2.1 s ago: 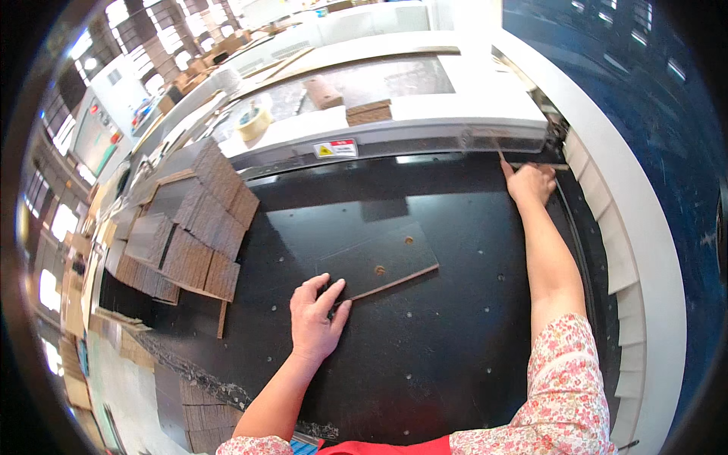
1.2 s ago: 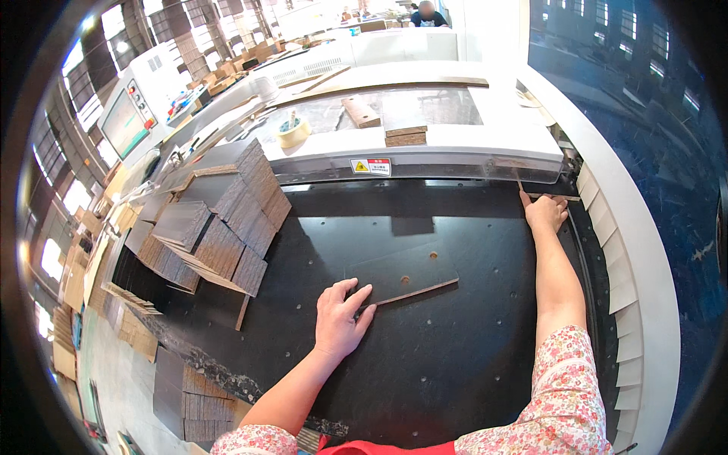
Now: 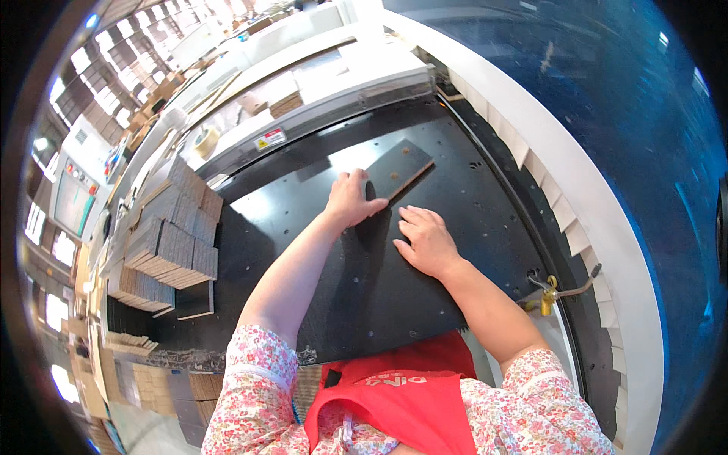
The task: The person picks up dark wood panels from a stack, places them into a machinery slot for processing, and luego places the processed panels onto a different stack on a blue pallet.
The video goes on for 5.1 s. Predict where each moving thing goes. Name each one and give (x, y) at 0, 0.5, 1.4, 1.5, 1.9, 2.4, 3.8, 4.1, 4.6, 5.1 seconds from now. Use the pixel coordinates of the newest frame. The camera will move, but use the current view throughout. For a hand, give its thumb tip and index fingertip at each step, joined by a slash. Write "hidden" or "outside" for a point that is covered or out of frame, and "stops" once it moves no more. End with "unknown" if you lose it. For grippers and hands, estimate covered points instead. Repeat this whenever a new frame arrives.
dark wood panel with two holes: (397, 171) (467, 135) (451, 129) (450, 132) (413, 140) (397, 155) (366, 155) (360, 159) (231, 276) outside
left hand: (384, 204)/(365, 175) (448, 144)/(440, 133) (422, 149)/(422, 147) (421, 151)/(420, 149) (390, 143)/(383, 138) (400, 186)/(370, 164) (347, 173)/(353, 139) (340, 171)/(334, 159) (226, 283)/(221, 273) outside
right hand: (399, 243)/(402, 224) (396, 241)/(397, 227) (396, 241)/(399, 227) (396, 240)/(398, 227) (396, 240)/(397, 227) (399, 238)/(400, 223) (397, 238)/(399, 225) (401, 237)/(400, 222) (414, 229)/(411, 212) (427, 208)/(425, 192)

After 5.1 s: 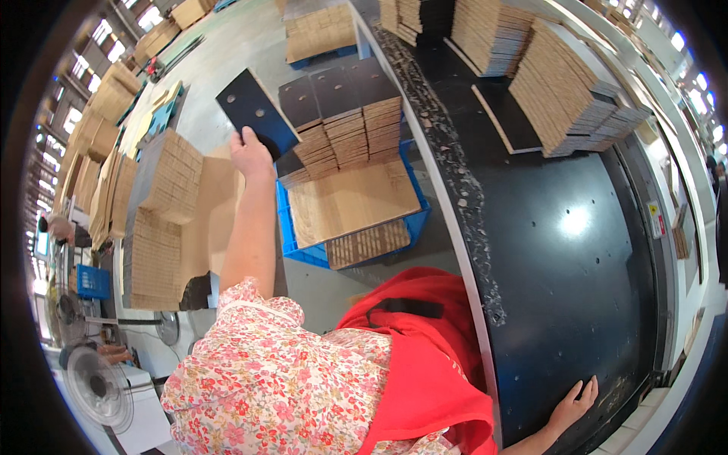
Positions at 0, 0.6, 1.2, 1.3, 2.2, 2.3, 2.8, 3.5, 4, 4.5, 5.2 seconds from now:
dark wood panel with two holes: (257, 114) (270, 150) (280, 156) stops
left hand: (242, 129)/(243, 128) (267, 154)/(262, 156) (270, 160)/(262, 162) (271, 169)/(262, 171) (586, 272)/(587, 264) (584, 281)/(583, 273) (587, 272)/(585, 268) (592, 273)/(589, 272) (591, 277)/(590, 273) stops
right hand: (584, 380)/(594, 374) (594, 383)/(602, 379) (595, 384)/(602, 382) (593, 387)/(600, 384) (593, 375)/(600, 369) (592, 375)/(599, 369) (588, 374)/(596, 367) (592, 376)/(600, 370) (596, 374)/(604, 367) stops

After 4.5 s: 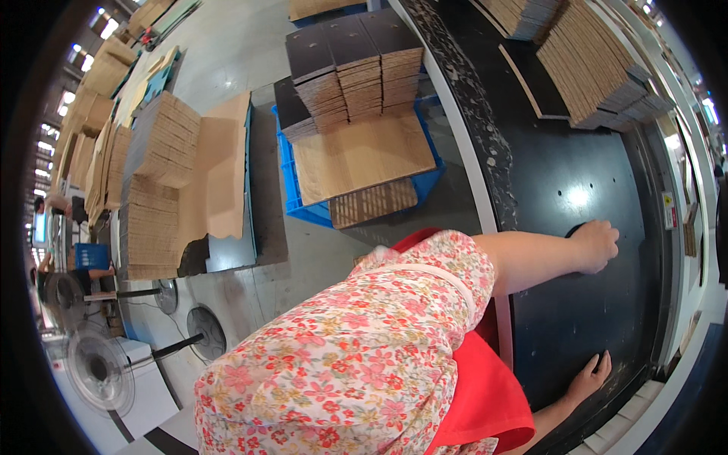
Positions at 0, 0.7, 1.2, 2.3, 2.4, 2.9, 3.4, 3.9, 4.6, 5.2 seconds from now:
plain dark wood panel: (535, 80) (535, 80) (535, 80) (535, 80) (534, 75) (565, 215) (540, 282) (600, 312) (595, 316) (594, 317)
left hand: (603, 262)/(603, 256) (604, 260)/(602, 255) (602, 262)/(601, 256) (585, 148)/(587, 116) (548, 114)/(542, 83) (532, 246)/(558, 226) (498, 279)/(526, 279) (596, 293)/(605, 269) (608, 269)/(610, 265) (609, 269)/(612, 268)

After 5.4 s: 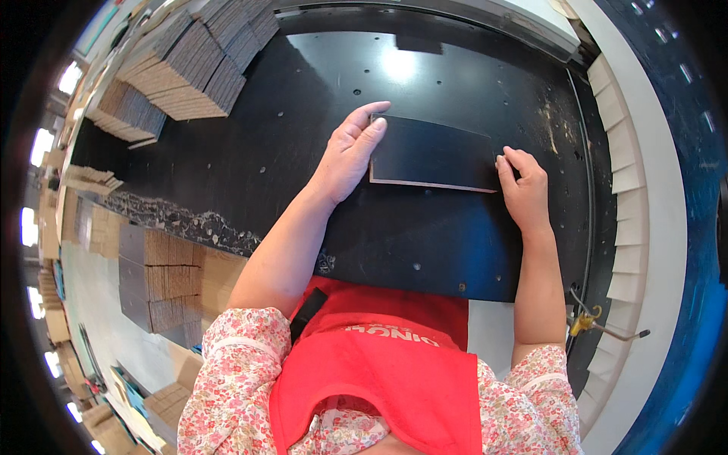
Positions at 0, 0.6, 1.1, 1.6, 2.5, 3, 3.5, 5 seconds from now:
plain dark wood panel: (433, 154) (437, 155) (425, 149) (439, 150) (543, 134) (540, 132) stops
left hand: (381, 121)/(390, 106) (402, 145)/(399, 110) (387, 125)/(393, 104) (405, 138)/(413, 120) (398, 138)/(416, 126) (401, 141)/(417, 128) unknown
right hand: (501, 160)/(503, 151) (506, 156)/(509, 150) (495, 161)/(501, 150) (479, 174)/(478, 152) (559, 144)/(547, 143) (554, 143)/(543, 142) (552, 145)/(541, 142) (547, 144)/(535, 146)

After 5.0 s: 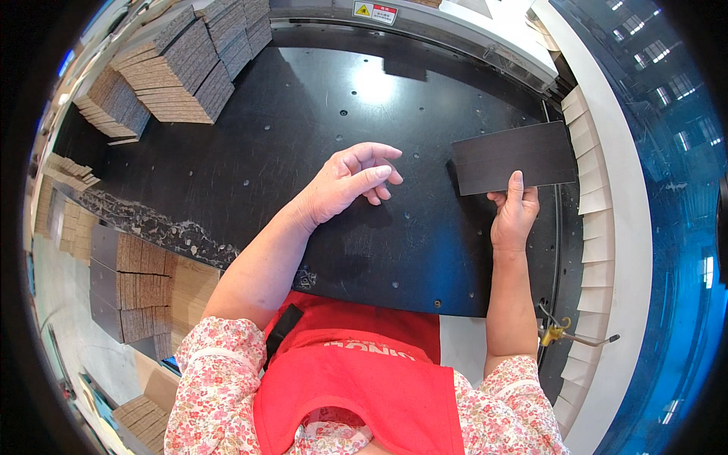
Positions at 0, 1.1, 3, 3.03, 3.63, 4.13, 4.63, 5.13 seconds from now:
dark wood panel with two holes: hidden hidden (437, 55) (439, 56) (405, 89) (377, 99) (380, 101) (372, 103)
plain dark wood panel: (513, 158) (442, 177) (440, 166) (441, 166) (443, 161) (459, 168) (516, 171) (519, 112)
left hand: (388, 167)/(399, 155) (389, 170)/(397, 155) (422, 71)/(414, 43) (422, 70)/(415, 43) (380, 108)/(373, 83) (355, 125)/(341, 101) (356, 129)/(341, 100) (348, 134)/(337, 105)
right hand: (520, 171)/(508, 172) (468, 191)/(471, 179) (455, 184)/(459, 174) (455, 183)/(460, 174) (458, 177)/(461, 170) (470, 184)/(472, 171) (523, 183)/(524, 178) (530, 120)/(527, 117)

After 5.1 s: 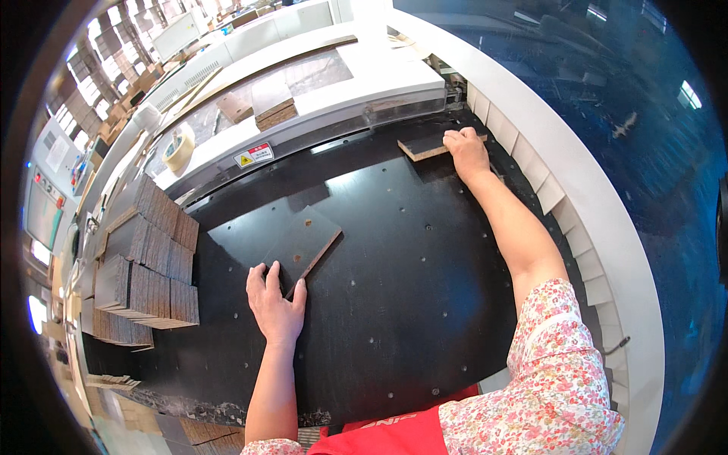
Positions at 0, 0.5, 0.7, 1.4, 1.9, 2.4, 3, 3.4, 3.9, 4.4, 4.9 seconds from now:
dark wood panel with two holes: (299, 246) (299, 251) (301, 249) (301, 247) (302, 249) (303, 249) (313, 241) (340, 215) (454, 165) (465, 155) (465, 155)
plain dark wood panel: (438, 141) (435, 121) (440, 119) (440, 117) (440, 116) (442, 118) (445, 112) (445, 112) (445, 112) hidden hidden
left hand: (297, 285)/(274, 266) (295, 288)/(273, 267) (296, 289)/(274, 268) (295, 287)/(273, 267) (297, 288)/(274, 268) (301, 287)/(277, 267) (308, 277)/(283, 259) (338, 247)/(309, 227) (453, 198)/(422, 167) (450, 163)/(450, 155) (435, 168)/(441, 162)
right hand: (450, 146)/(445, 144) (430, 134)/(445, 125) (415, 135)/(448, 123) (410, 131)/(448, 127) (410, 130)/(448, 127) (412, 130)/(453, 124) (410, 170)/(434, 150) (415, 266)/(424, 242) (418, 268)/(426, 247) (415, 269)/(418, 247) (414, 268)/(418, 247)

